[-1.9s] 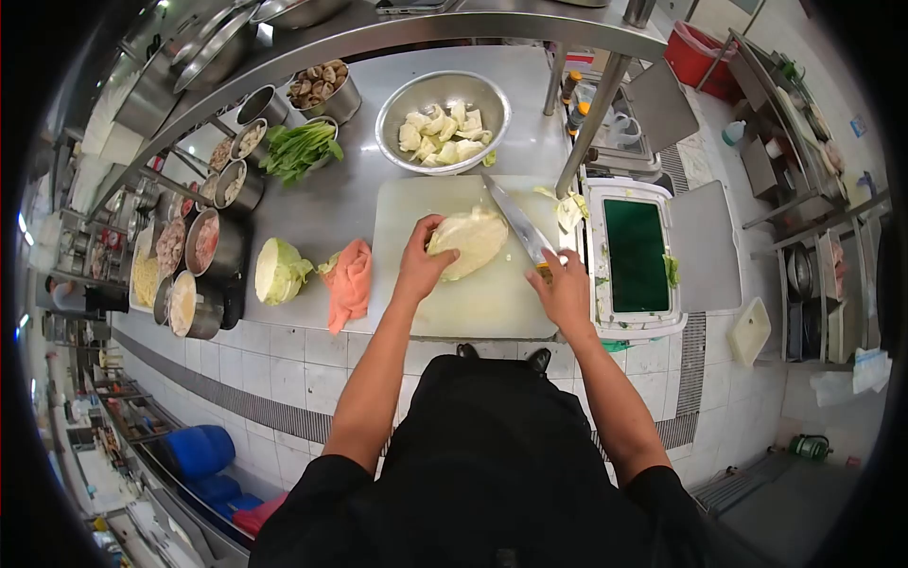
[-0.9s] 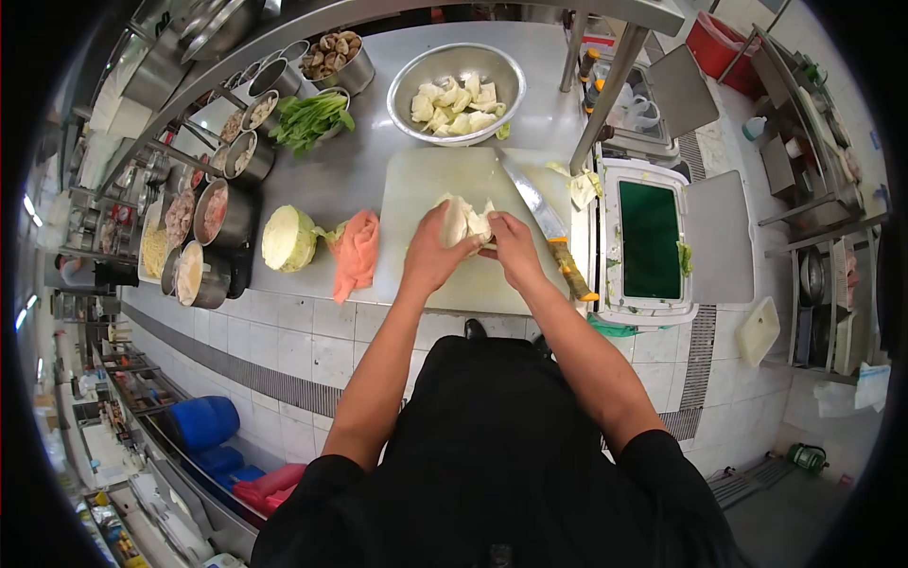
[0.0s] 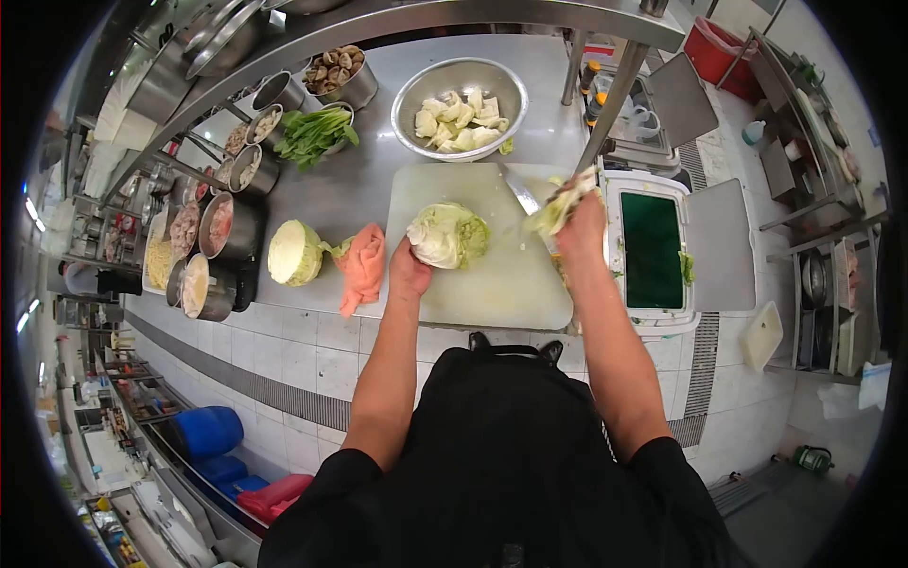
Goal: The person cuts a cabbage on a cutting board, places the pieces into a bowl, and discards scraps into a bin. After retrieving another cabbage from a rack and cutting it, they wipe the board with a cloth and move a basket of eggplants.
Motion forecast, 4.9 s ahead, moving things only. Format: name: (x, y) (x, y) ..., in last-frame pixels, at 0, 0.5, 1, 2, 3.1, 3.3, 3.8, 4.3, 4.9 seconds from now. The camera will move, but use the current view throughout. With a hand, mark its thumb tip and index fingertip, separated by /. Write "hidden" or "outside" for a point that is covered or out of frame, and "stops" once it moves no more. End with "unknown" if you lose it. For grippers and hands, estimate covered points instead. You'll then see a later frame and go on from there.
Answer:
yellow-handled knife: (531, 207) (531, 207) (531, 207) (531, 207) (509, 257) (481, 255) (478, 239) (466, 220) (575, 265)
leafy pale cabbage half: (448, 236) (451, 230) (450, 225) (442, 271) (478, 248) (483, 248) (484, 246) (486, 242) (512, 241)
loose cabbage leaves: (563, 202) (619, 241) stops
loose cabbage leaves: hidden hidden (524, 208) (628, 196) hidden hidden hidden hidden hidden
left hand: (412, 229)/(426, 218) (417, 221)/(426, 208) (424, 224)/(436, 209) (410, 265)/(422, 239) (440, 249)/(426, 234) (468, 255)/(467, 236) (469, 252)/(472, 234) (472, 257)/(464, 235) (500, 245)/(503, 223)
right hand: (582, 177)/(574, 170) (468, 241)/(492, 192) (545, 191)/(540, 185) (642, 184)/(660, 165) (555, 321)/(567, 314) (553, 332)/(568, 325) (561, 327)/(574, 318) (501, 278)/(508, 274) (584, 327)/(597, 323)

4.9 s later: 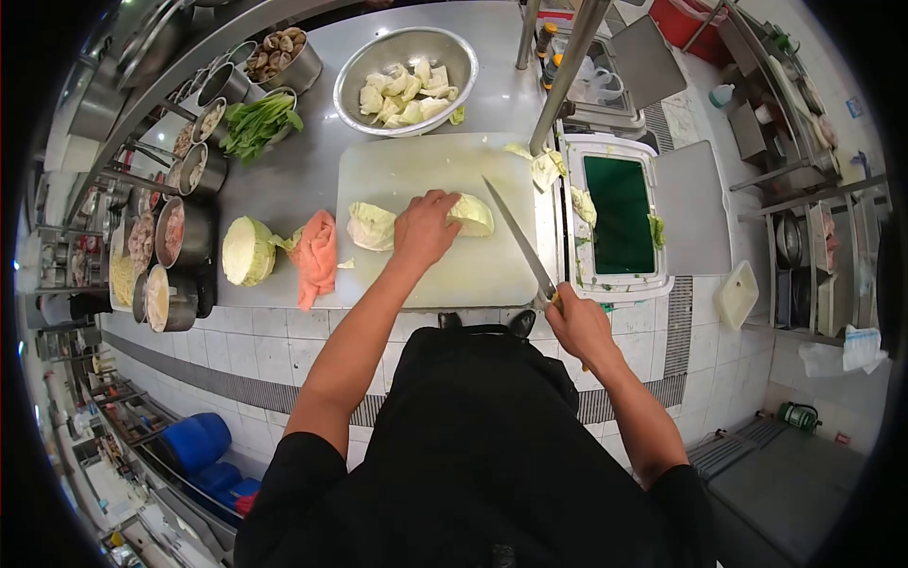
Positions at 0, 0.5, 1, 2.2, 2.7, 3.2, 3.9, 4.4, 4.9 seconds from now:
yellow-handled knife: (526, 251) (471, 216) (499, 271) (513, 224) (463, 133) (564, 275) (516, 249) (496, 257) (476, 258)
leafy pale cabbage half: (467, 216) (471, 213) (462, 227) (470, 186) (389, 79) (396, 79) hidden hidden hidden
pale cabbage wedge: (372, 227) (372, 227) (372, 227) (372, 227) (372, 227) (372, 227) (372, 227) (428, 226) (433, 225)
left hand: (454, 221)/(456, 198) (453, 219)/(459, 203) (454, 232)/(442, 213) (472, 211)/(454, 168) (392, 90)/(370, 67) (521, 138)/(509, 109) (413, 53)/(384, 21) (414, 229)/(411, 199) (418, 228)/(422, 210)
right hand: (551, 303)/(564, 297) (497, 261)/(507, 256) (536, 328)/(549, 318) (528, 269)/(542, 268) (471, 160)/(485, 153) (567, 342)/(578, 337) (539, 310)/(549, 299) (528, 309)/(540, 300) (507, 295)/(519, 287)

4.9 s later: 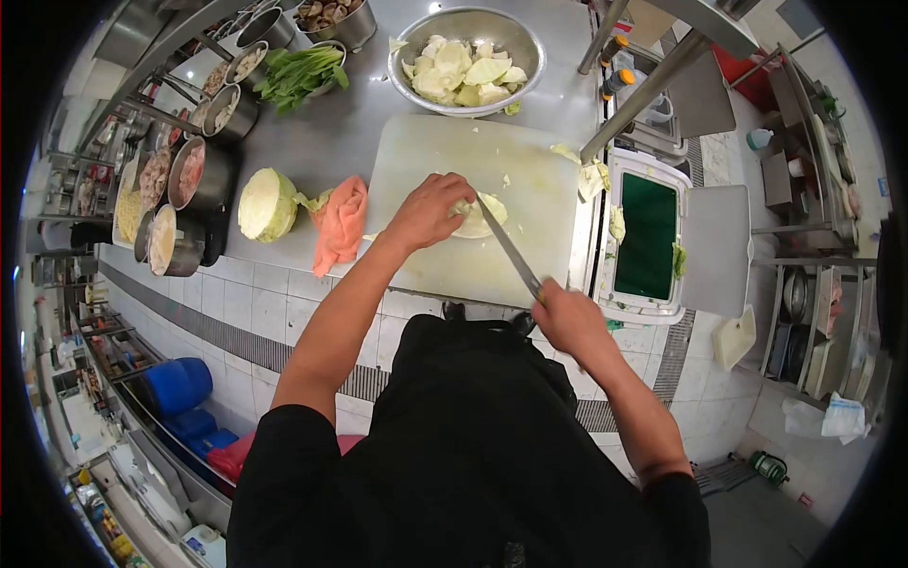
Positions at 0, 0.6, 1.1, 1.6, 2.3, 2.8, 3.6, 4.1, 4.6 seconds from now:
yellow-handled knife: (515, 258) (501, 276) (465, 237) (525, 236) (510, 135) (559, 240) (519, 92) (495, 180) (524, 211)
round green cabbage half: (268, 204) (268, 204) (268, 204) (268, 204) (268, 204) (268, 204) (268, 204) (279, 202) (308, 176)
pale cabbage wedge: (478, 216) (457, 221) (457, 216) (487, 204) (467, 81) (479, 73) hidden hidden hidden
left hand: (459, 215)/(467, 197) (445, 230)/(440, 206) (443, 231)/(438, 207) (485, 235)/(475, 170) (481, 105)/(469, 85) (488, 201)/(456, 159) (437, 61)/(392, 37) (266, 208)/(262, 206) (290, 207)/(341, 184)
right hand: (539, 301)/(550, 295) (535, 335)/(549, 329) (487, 279)/(499, 275) (539, 278)/(550, 275) (517, 172)/(534, 166) (568, 276)/(568, 282) (521, 145)/(541, 148) (526, 222)/(537, 196) (641, 371)/(650, 365)

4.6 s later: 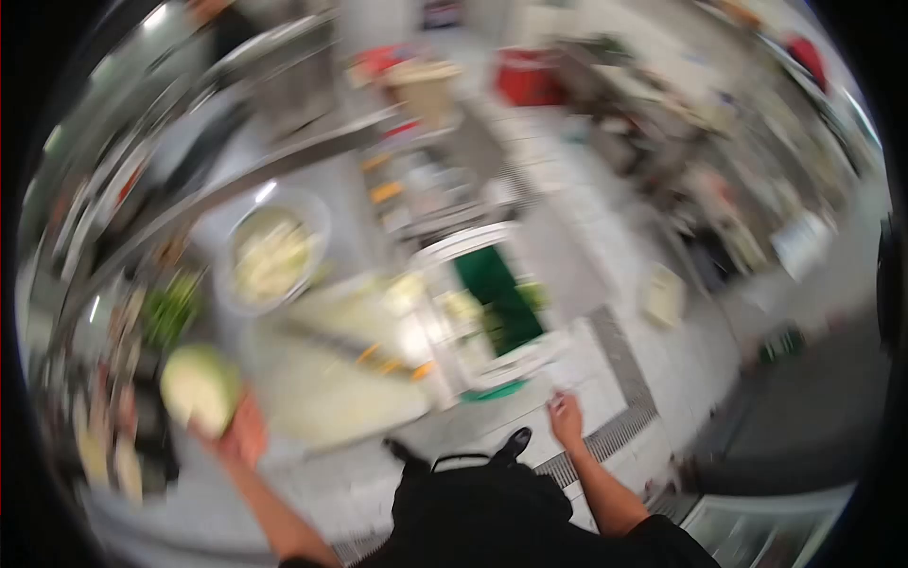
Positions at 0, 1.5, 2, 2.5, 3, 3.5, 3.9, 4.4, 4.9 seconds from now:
yellow-handled knife: (357, 351) (357, 351) (357, 351) (357, 351) (357, 351) (357, 351) (357, 351) (361, 336) (509, 318)
round green cabbage half: (200, 389) hidden (815, 122) hidden hidden hidden hidden hidden hidden
orange cloth: (248, 427) (248, 427) (248, 427) (248, 427) (248, 427) (248, 427) (248, 427) (210, 355) (314, 253)

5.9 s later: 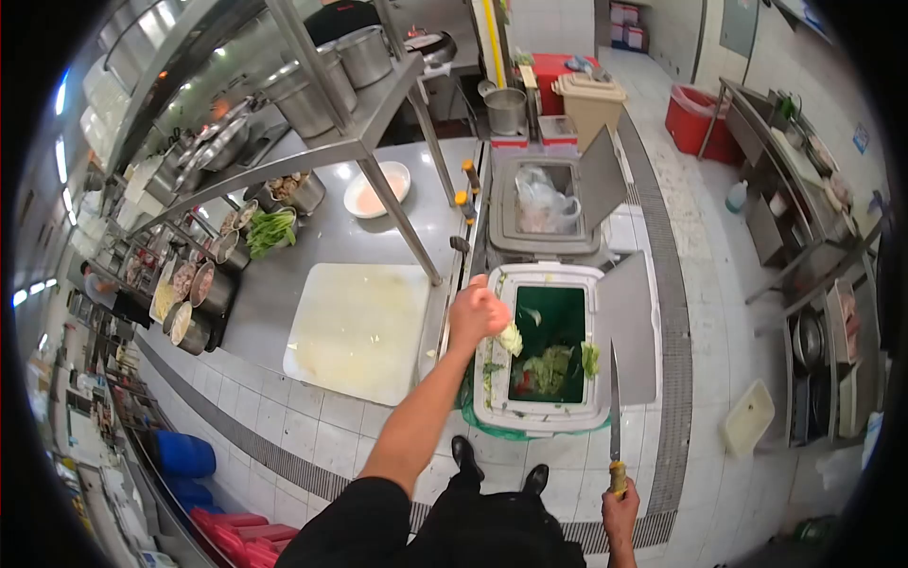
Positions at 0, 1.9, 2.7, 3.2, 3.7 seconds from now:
yellow-handled knife: (616, 422) (492, 398) (540, 426) (482, 409) (462, 399)
orange cloth: (487, 308) (326, 324) (301, 348) (290, 293) (247, 327)
left hand: (472, 291)/(475, 290) (339, 319)/(339, 317) (305, 341)/(311, 341) (284, 296)/(281, 287) (254, 323)/(253, 317)
right hand: (609, 492)/(611, 481) (487, 469)/(493, 462) (527, 494)/(530, 489) (484, 471)/(485, 475) (469, 459)/(469, 464)

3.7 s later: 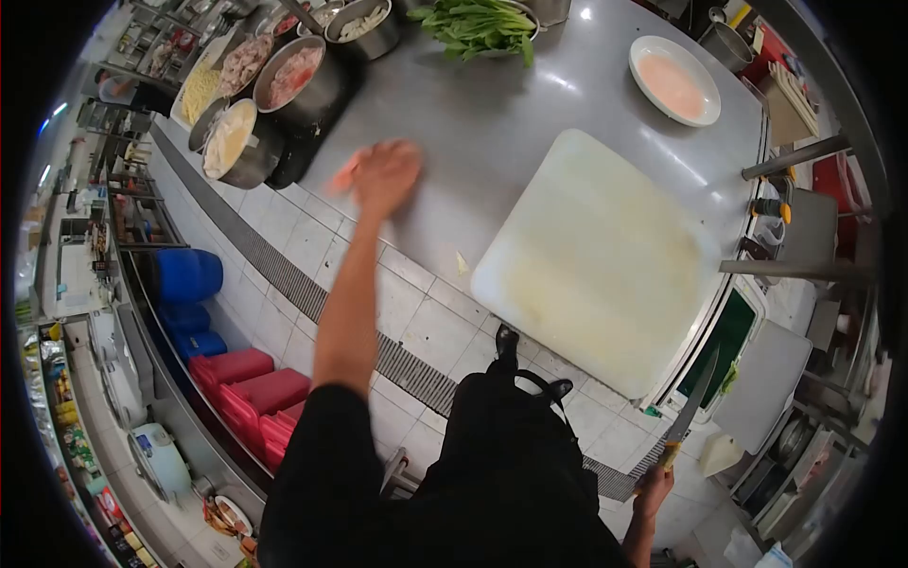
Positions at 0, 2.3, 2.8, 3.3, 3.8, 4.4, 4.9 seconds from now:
yellow-handled knife: (688, 413) (718, 497) (708, 462) (667, 478) (701, 450) (661, 512) (693, 450)
orange cloth: (377, 169) (613, 173) (712, 207) (312, 266) (621, 253) (539, 221) (337, 138)
left hand: (398, 168)/(397, 155) (672, 158)/(668, 148) (719, 215)/(705, 210) (310, 209)/(300, 198) (643, 284)/(655, 269) (549, 188)/(543, 189) (448, 248)/(447, 250)
right hand: (657, 462)/(654, 466) (672, 501)/(676, 500) (653, 492)/(655, 492) (641, 484)/(643, 483) (649, 466)/(655, 463) (617, 475)/(628, 466) (679, 404)/(669, 409)

